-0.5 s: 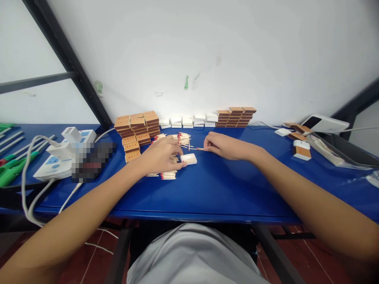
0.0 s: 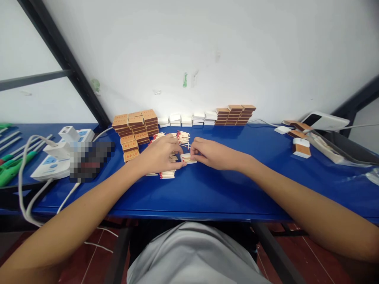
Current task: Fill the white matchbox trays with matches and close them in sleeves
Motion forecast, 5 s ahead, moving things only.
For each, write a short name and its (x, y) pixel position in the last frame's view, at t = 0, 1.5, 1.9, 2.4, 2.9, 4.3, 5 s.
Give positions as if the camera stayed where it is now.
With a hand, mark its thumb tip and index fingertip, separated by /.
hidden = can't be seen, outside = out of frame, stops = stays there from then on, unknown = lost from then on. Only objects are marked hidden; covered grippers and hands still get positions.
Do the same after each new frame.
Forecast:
red-tipped wooden match: (192, 148) (192, 148) (192, 148) (192, 148) (189, 149) (186, 158) hidden
right hand: (193, 157)/(193, 158) (193, 151)/(194, 154) (205, 136)/(204, 138) (193, 147)/(193, 145) (193, 147)/(194, 148) (189, 153)/(191, 155) (185, 145)/(188, 147)

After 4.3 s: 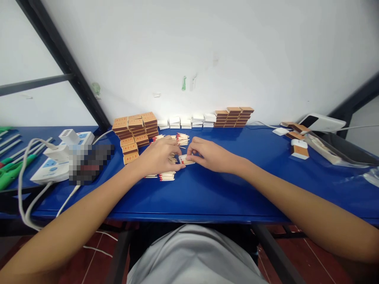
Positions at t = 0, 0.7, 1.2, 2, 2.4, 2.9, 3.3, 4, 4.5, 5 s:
red-tipped wooden match: hidden (186, 145) (192, 147) (185, 159) hidden hidden hidden hidden hidden hidden
red-tipped wooden match: hidden hidden hidden hidden hidden (184, 145) (184, 145) (185, 158) hidden hidden
right hand: (189, 155)/(191, 156) (185, 146)/(188, 149) (197, 148)/(200, 150) (190, 156)/(191, 159) (190, 146)/(188, 146) (188, 145)/(187, 146) (188, 145)/(187, 146) (188, 153)/(189, 156) (191, 144)/(190, 146) (188, 146)/(184, 145)

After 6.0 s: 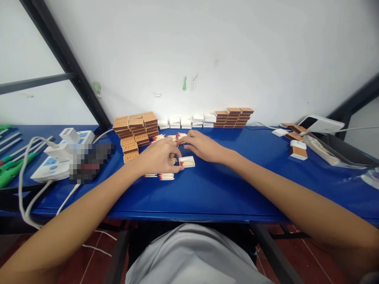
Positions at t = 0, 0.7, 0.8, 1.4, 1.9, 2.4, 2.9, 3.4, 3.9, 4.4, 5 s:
red-tipped wooden match: (181, 143) (185, 145) (185, 146) (183, 158) hidden hidden hidden hidden hidden hidden hidden
right hand: (185, 147)/(179, 147) (188, 146)/(190, 146) (189, 145)/(190, 147) (186, 155)/(187, 158) (187, 143)/(184, 142) (186, 145)/(185, 146) (188, 147)/(189, 148) (191, 149)/(193, 151) (192, 150)/(194, 153) (193, 150)/(195, 152) (188, 147)/(187, 148)

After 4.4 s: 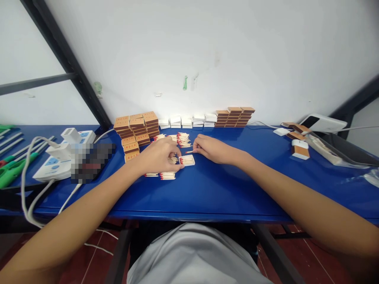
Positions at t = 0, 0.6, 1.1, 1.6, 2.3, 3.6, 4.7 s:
red-tipped wooden match: hidden hidden (187, 148) (187, 150) hidden (190, 153) (186, 158)
right hand: (194, 149)/(196, 152) (189, 146)/(188, 147) (191, 149)/(192, 151) (191, 148)/(192, 150) (191, 145)/(190, 146) (194, 156)/(193, 153) (190, 156)/(193, 158)

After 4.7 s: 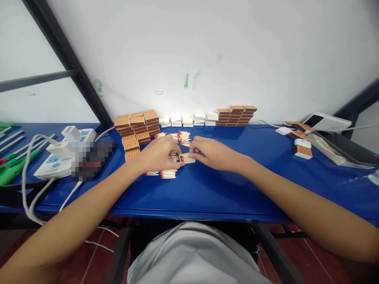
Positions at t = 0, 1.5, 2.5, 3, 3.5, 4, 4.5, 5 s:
red-tipped wooden match: hidden hidden (186, 145) (190, 153) (186, 156) (187, 157) hidden hidden
right hand: (190, 155)/(193, 157) (189, 148)/(190, 150) (189, 145)/(190, 146) (195, 151)/(198, 153) (188, 156)/(191, 158) (193, 157)/(195, 159) (187, 147)/(188, 150) (191, 143)/(192, 144)

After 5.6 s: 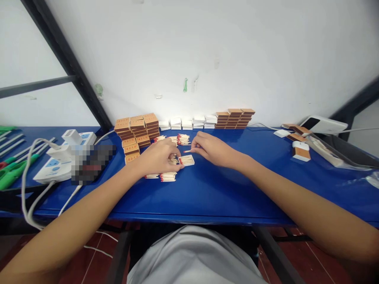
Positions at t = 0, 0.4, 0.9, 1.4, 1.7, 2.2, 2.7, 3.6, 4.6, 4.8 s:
right hand: (191, 149)/(193, 151) (189, 151)/(190, 153) (189, 145)/(189, 146) (188, 144)/(187, 144) (189, 145)/(188, 144) (189, 145)/(191, 146) (189, 146)/(191, 148) (190, 148)/(190, 149) (195, 143)/(196, 145) (194, 147)/(196, 150)

